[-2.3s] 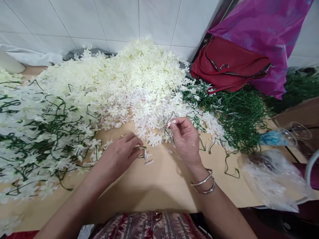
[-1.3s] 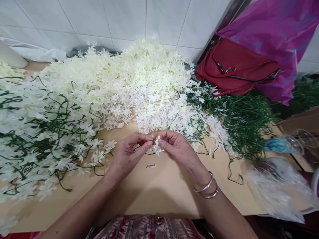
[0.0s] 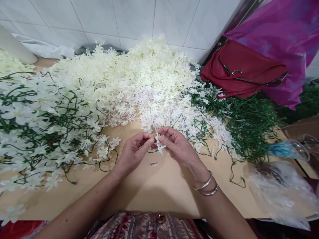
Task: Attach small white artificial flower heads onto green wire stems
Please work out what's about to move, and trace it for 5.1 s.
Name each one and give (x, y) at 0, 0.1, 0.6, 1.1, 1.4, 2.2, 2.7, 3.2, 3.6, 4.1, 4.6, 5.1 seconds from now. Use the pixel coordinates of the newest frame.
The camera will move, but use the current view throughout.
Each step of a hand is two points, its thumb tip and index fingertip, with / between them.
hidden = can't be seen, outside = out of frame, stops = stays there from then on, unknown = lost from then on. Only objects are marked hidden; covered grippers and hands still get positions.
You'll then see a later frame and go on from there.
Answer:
green wire stem with white blossom: (154, 149) (154, 149) (155, 149) (146, 144) (141, 138) hidden hidden hidden hidden hidden hidden hidden
small white flower head: (158, 138) (157, 138) (157, 140) (149, 134) (144, 131) hidden hidden hidden hidden hidden hidden hidden
left hand: (155, 139)/(154, 142) (155, 139)/(154, 141) (154, 141)/(154, 144) (145, 132)/(145, 134) (134, 128)/(134, 128) (150, 137)/(153, 134) (144, 127)/(144, 126) (139, 124)/(139, 123) (140, 124)/(138, 120) (168, 133)/(167, 135) (157, 106)/(155, 107) (154, 106)/(152, 108)
right hand: (158, 137)/(157, 135) (159, 137)/(157, 133) (156, 140)/(159, 141) (164, 131)/(163, 129) (153, 151)/(154, 147) (177, 128)/(176, 128) (176, 130)/(171, 131) (172, 135)/(162, 136) (146, 130)/(145, 132) (174, 117)/(170, 118) (180, 115)/(177, 116) (153, 142)/(150, 143)

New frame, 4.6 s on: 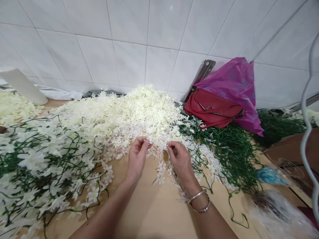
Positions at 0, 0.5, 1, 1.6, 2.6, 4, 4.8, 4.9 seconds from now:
small white flower head: hidden hidden (153, 156) (149, 182) (153, 159) (149, 160) (143, 161) (144, 163)
left hand: (149, 140)/(148, 141) (146, 141)/(145, 141) (150, 155)/(151, 154) (146, 180)/(149, 180) (152, 160)/(152, 161) (146, 160)/(146, 159) (142, 161)/(144, 159) (141, 163)/(146, 163)
right hand: (170, 146)/(167, 147) (146, 176)/(144, 178) (156, 155)/(155, 154) (128, 156)/(124, 155) (153, 158)/(157, 160) (161, 156)/(157, 158) (181, 147)/(179, 140) (178, 147)/(174, 140)

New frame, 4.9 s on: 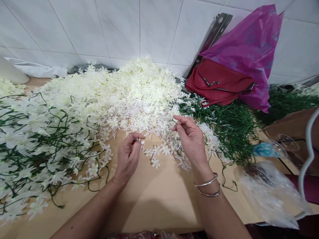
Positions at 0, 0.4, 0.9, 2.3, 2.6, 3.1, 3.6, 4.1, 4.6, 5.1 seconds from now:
small white flower head: (142, 141) (145, 150) hidden hidden hidden hidden hidden hidden hidden hidden
short green wire stem: (175, 121) (153, 133) (146, 134) (143, 134) (143, 137) (143, 137) hidden hidden hidden hidden
left hand: (139, 141)/(144, 141) (146, 147)/(150, 150) (137, 134)/(137, 134) (142, 136)/(142, 138) (141, 135)/(134, 123) (136, 122)/(137, 124) (148, 131)/(143, 134) (152, 144)/(150, 134) (155, 142)/(155, 138) (152, 140)/(151, 139)
right hand: (177, 124)/(174, 117) (160, 133)/(159, 128) (154, 133)/(153, 132) (161, 128)/(163, 129) (162, 128)/(163, 129) (161, 129)/(162, 129) (164, 133)/(167, 132) (154, 143)/(154, 144) (158, 142)/(157, 142) (158, 140)/(160, 142)

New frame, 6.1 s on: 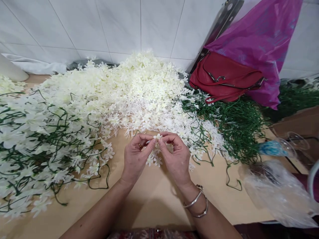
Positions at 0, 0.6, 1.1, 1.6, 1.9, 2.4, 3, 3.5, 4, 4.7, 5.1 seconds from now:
right hand: (160, 140)/(161, 142) (162, 140)/(164, 142) (161, 140)/(163, 143) (160, 141)/(162, 144) (159, 140)/(162, 143) (159, 140)/(163, 142) (161, 140)/(162, 143) (160, 140)/(162, 142) (160, 140)/(163, 135) (160, 141)/(161, 143) (159, 141)/(158, 140)

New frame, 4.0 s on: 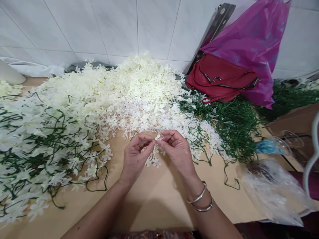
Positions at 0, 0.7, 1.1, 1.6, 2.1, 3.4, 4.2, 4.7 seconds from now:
small white flower head: (158, 137) (156, 140) (154, 139) (166, 135) (177, 131) (175, 134) (167, 136) (177, 132)
left hand: (155, 142)/(151, 141) (152, 140)/(156, 140) (153, 141)/(155, 141) (141, 133)/(142, 131) (138, 136)/(142, 133) (152, 145)/(154, 146) (151, 137)/(157, 134) (177, 113)/(178, 112)
right hand: (157, 140)/(161, 135) (157, 142)/(159, 144) (157, 142)/(155, 141) (166, 135)/(167, 135) (177, 131)/(179, 131) (175, 132)/(178, 132) (170, 137)/(168, 137) (180, 132)/(179, 132)

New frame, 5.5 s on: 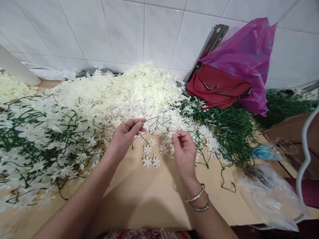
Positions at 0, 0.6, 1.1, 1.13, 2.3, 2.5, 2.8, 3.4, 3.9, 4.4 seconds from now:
small white flower head: (176, 135) (152, 148) (154, 155) (154, 154) (156, 147) (155, 147) (154, 148) (152, 150) (150, 151) (152, 149)
branched green wire stem: (156, 123) (147, 138) (144, 139) stops
left hand: (143, 122)/(146, 121) (139, 141)/(141, 140) (146, 151)/(154, 150) (145, 150)/(153, 149) (143, 147)/(148, 146) (145, 148)/(149, 147) (147, 149)/(148, 152) (148, 150)/(148, 153) (147, 151)/(148, 156) (147, 150)/(149, 151)
right hand: (174, 135)/(175, 135) (152, 148)/(152, 148) (151, 157)/(152, 157) (152, 155)/(153, 156) (154, 148)/(156, 146) (154, 148)/(155, 146) (152, 149)/(154, 147) (150, 149)/(153, 150) (148, 151)/(152, 152) (150, 149)/(153, 149)

